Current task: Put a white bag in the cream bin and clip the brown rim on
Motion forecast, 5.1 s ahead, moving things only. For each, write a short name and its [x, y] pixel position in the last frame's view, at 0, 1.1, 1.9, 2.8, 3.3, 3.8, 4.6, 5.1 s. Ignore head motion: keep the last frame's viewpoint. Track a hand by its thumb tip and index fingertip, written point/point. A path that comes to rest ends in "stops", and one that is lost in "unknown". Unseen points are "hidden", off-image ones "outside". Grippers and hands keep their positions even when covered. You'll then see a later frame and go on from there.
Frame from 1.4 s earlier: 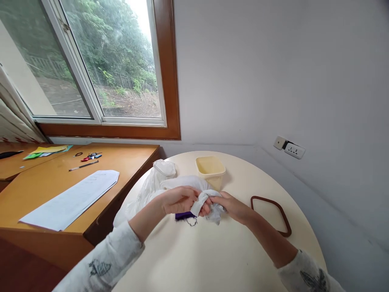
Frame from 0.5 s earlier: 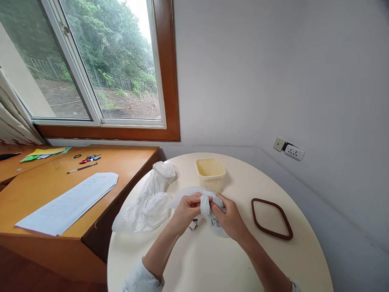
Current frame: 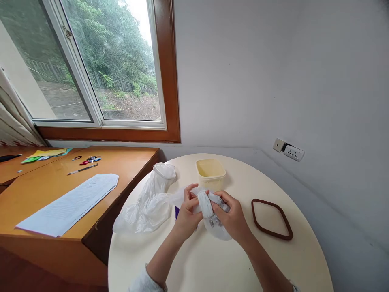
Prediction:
small knotted white plastic bag: [210, 211] [215, 220] [217, 229] [214, 230] [210, 229] [253, 197] [232, 171] [232, 171]
purple cloth: [177, 213] [177, 213] [177, 213] [177, 213] [177, 213] [177, 213] [187, 212] [187, 211]
left hand: [210, 209]/[211, 194] [208, 207]/[209, 208] [210, 204]/[209, 204] [208, 205]/[203, 206] [208, 200]/[211, 205] [200, 215]/[197, 192] [185, 221]/[186, 205] [190, 227]/[196, 226]
right hand: [212, 203]/[211, 201] [216, 205]/[213, 195] [215, 202]/[213, 194] [216, 210]/[217, 216] [209, 218]/[209, 201] [247, 182]/[247, 175] [243, 171]/[242, 164] [193, 231]/[185, 217]

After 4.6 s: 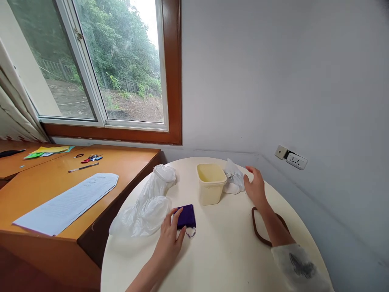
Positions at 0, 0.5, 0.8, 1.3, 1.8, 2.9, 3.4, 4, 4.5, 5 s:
cream plastic bin: [211, 182] [211, 182] [211, 182] [211, 181] [219, 203] [223, 231] [224, 230] [221, 226] [220, 225] [218, 219]
purple cloth: [186, 217] [185, 216] [183, 215] [211, 226] [244, 200] hidden hidden [214, 242] [217, 239] [221, 236]
left hand: [183, 226]/[184, 210] [188, 233]/[194, 232] [192, 196]/[192, 180] [206, 189]/[202, 176] [209, 222]/[208, 214] [216, 261]/[203, 214] [207, 242]/[203, 205] [207, 240]/[201, 207] [203, 238]/[206, 211] [203, 234]/[205, 197]
right hand: [244, 177]/[243, 169] [191, 237]/[184, 222] [186, 226]/[183, 224] [220, 211]/[209, 212] [247, 194]/[244, 187] unknown

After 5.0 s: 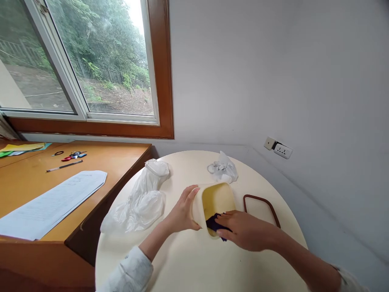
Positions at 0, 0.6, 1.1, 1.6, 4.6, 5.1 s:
cream plastic bin: [214, 208] [209, 196] [205, 203] [205, 205] [208, 198] [202, 201]
purple cloth: [216, 225] [200, 212] [204, 210] [198, 205] [228, 184] [182, 188]
left hand: [198, 225]/[200, 188] [201, 210]/[190, 191] [197, 211]/[191, 191] [199, 213]/[194, 193] [203, 222]/[189, 182] [201, 220]/[188, 184]
right hand: [221, 232]/[216, 231] [201, 218]/[195, 202] [207, 217]/[202, 218] [198, 213]/[197, 212] [229, 181]/[222, 182] [189, 190]/[181, 184]

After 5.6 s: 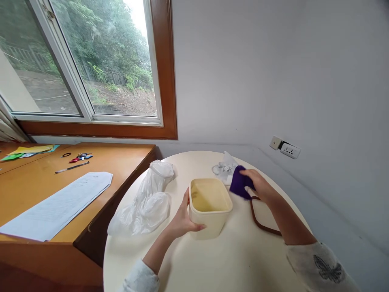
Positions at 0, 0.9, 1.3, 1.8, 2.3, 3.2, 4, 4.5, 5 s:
cream plastic bin: [210, 206] [200, 194] [199, 191] [199, 188] stops
purple cloth: [241, 183] [253, 199] [257, 205] [252, 209] [250, 214] [227, 252] [231, 282] [225, 269] [252, 238]
brown square rim: [269, 216] [269, 216] [269, 216] [269, 216] [269, 214] [244, 237] [226, 246] [234, 235] [229, 242]
left hand: [206, 227]/[192, 184] [203, 212]/[181, 182] [200, 206]/[181, 180] [196, 203]/[181, 185] [189, 214]/[184, 212] [227, 220]/[222, 231] [212, 216]/[215, 220] [212, 220]/[218, 221] [207, 216]/[213, 218]

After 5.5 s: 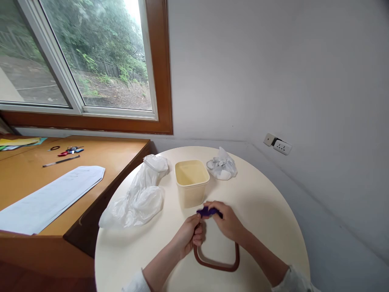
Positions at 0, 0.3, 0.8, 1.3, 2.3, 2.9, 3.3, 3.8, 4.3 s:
purple cloth: [208, 213] [215, 216] [227, 230] [219, 242] [255, 215] stops
brown square rim: [217, 241] [212, 239] [211, 227] [212, 221] [211, 224] [213, 229] [215, 230] [251, 196] [254, 207]
left hand: [203, 211]/[203, 220] [201, 209]/[203, 215] [200, 209]/[205, 210] [195, 224]/[202, 213] [189, 206]/[196, 209] [190, 207]/[196, 214] [193, 211]/[199, 218] [203, 218]/[200, 224] [201, 227]/[197, 230]
right hand: [217, 212]/[208, 210] [225, 220]/[215, 222] [233, 239]/[225, 233] [219, 234]/[217, 235] [257, 205]/[256, 199] [243, 209]/[239, 202] [225, 217]/[222, 208] [261, 192]/[259, 191] [267, 202]/[267, 202]

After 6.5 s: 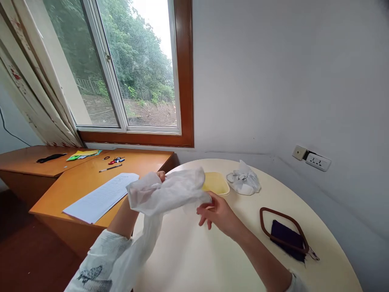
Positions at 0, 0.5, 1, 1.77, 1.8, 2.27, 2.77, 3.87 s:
long white plastic bag: [159, 203] [194, 217] [194, 216] [191, 210] [191, 210] [189, 215] [192, 211] [284, 148]
right hand: [200, 209]/[200, 193] [204, 190]/[201, 178] [190, 225]/[192, 201] [237, 240]/[228, 236] [239, 241]/[229, 238] [248, 250]/[237, 248] [202, 244]/[202, 210] [267, 137]/[266, 139]

